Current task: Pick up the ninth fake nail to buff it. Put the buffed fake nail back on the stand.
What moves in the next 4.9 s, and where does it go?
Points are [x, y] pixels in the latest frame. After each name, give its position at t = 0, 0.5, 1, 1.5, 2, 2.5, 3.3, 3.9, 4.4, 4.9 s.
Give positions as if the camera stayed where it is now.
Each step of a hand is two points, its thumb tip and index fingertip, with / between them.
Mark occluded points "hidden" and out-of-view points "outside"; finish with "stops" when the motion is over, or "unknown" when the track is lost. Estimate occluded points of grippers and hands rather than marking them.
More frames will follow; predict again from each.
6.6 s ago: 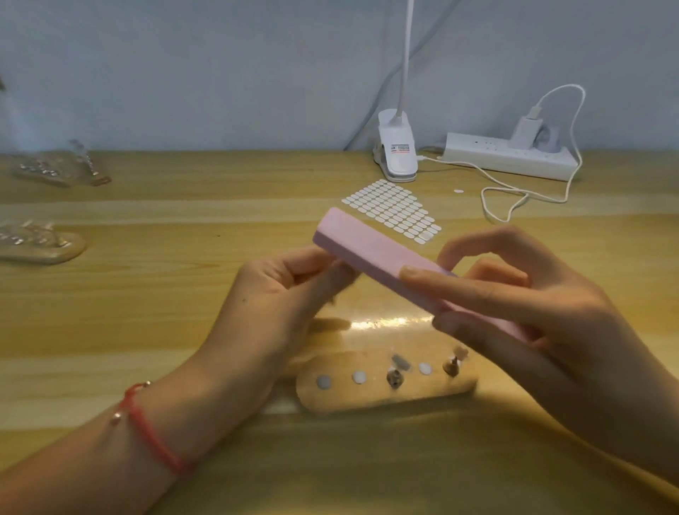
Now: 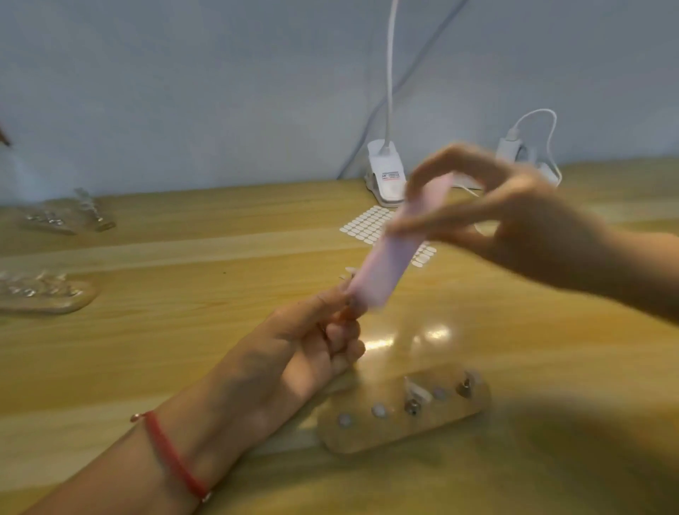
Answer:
pink nail buffer: [401, 242] [496, 281] stops
fake nail on metal holder: hidden [370, 292] [401, 301] [439, 383] stops
fake nail on metal holder: hidden hidden hidden [316, 318] [316, 318] [344, 301] hidden hidden hidden [351, 367]
fake nail on metal holder: hidden hidden hidden [330, 327] [330, 327] [338, 322] hidden hidden [314, 352] [314, 352]
right hand: [414, 244]/[384, 235] [433, 277]/[394, 244] [416, 322]/[376, 282] [448, 419]/[407, 357] [454, 442]/[414, 307] [457, 444]/[420, 307] unknown

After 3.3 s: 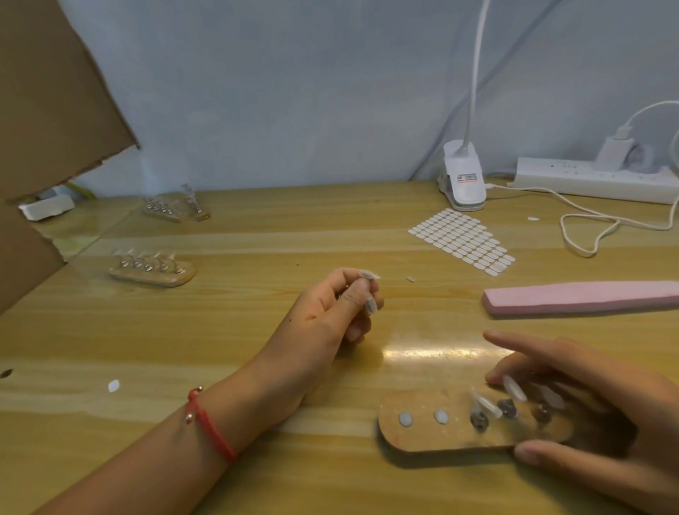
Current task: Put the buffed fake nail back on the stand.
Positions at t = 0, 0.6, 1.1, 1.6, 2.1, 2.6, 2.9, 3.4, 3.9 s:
fake nail on metal holder: hidden hidden hidden [416, 366] [408, 413] stops
fake nail on metal holder: hidden hidden [371, 351] [371, 351] [371, 351] [377, 378] [392, 340] [427, 402] [447, 412]

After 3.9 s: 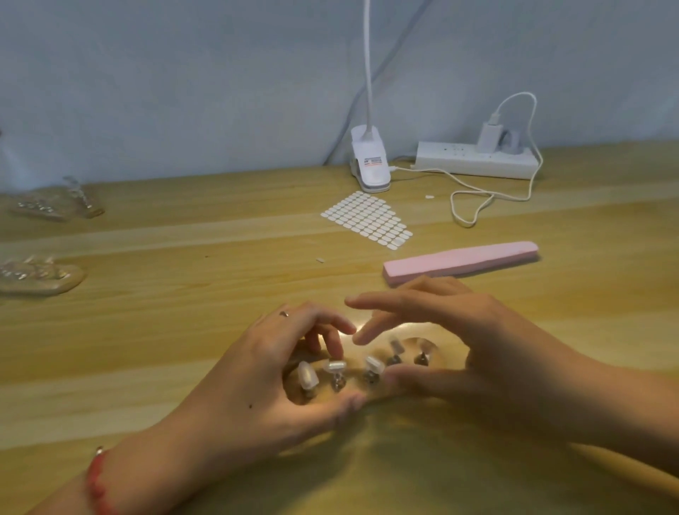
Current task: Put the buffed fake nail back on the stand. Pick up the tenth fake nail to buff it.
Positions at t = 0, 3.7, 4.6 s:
wooden nail display stand: [368, 377] [396, 342] [391, 342]
fake nail on metal holder: [373, 370] [373, 370] [402, 340]
left hand: [369, 406]/[359, 330] [277, 302]/[267, 273] [408, 345]/[402, 336]
right hand: [375, 377]/[339, 295] [452, 376]/[399, 281] [470, 281]/[444, 252]

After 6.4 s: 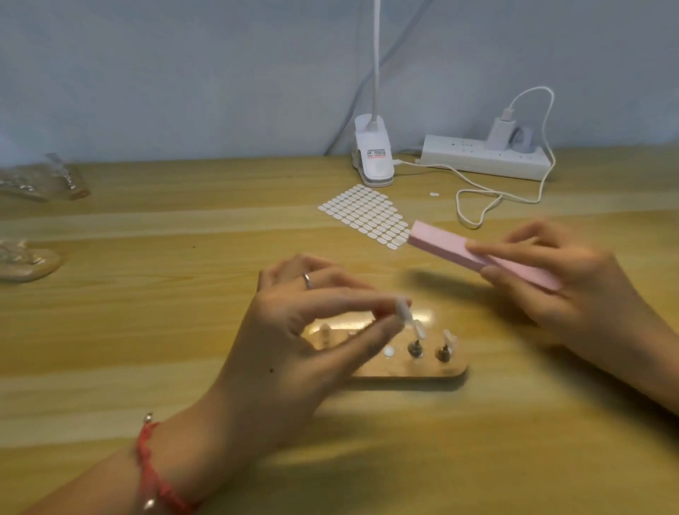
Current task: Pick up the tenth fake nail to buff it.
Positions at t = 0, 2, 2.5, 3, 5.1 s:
wooden nail display stand: [386, 354] outside outside outside hidden
right hand: [482, 270]/[471, 240] outside outside unknown

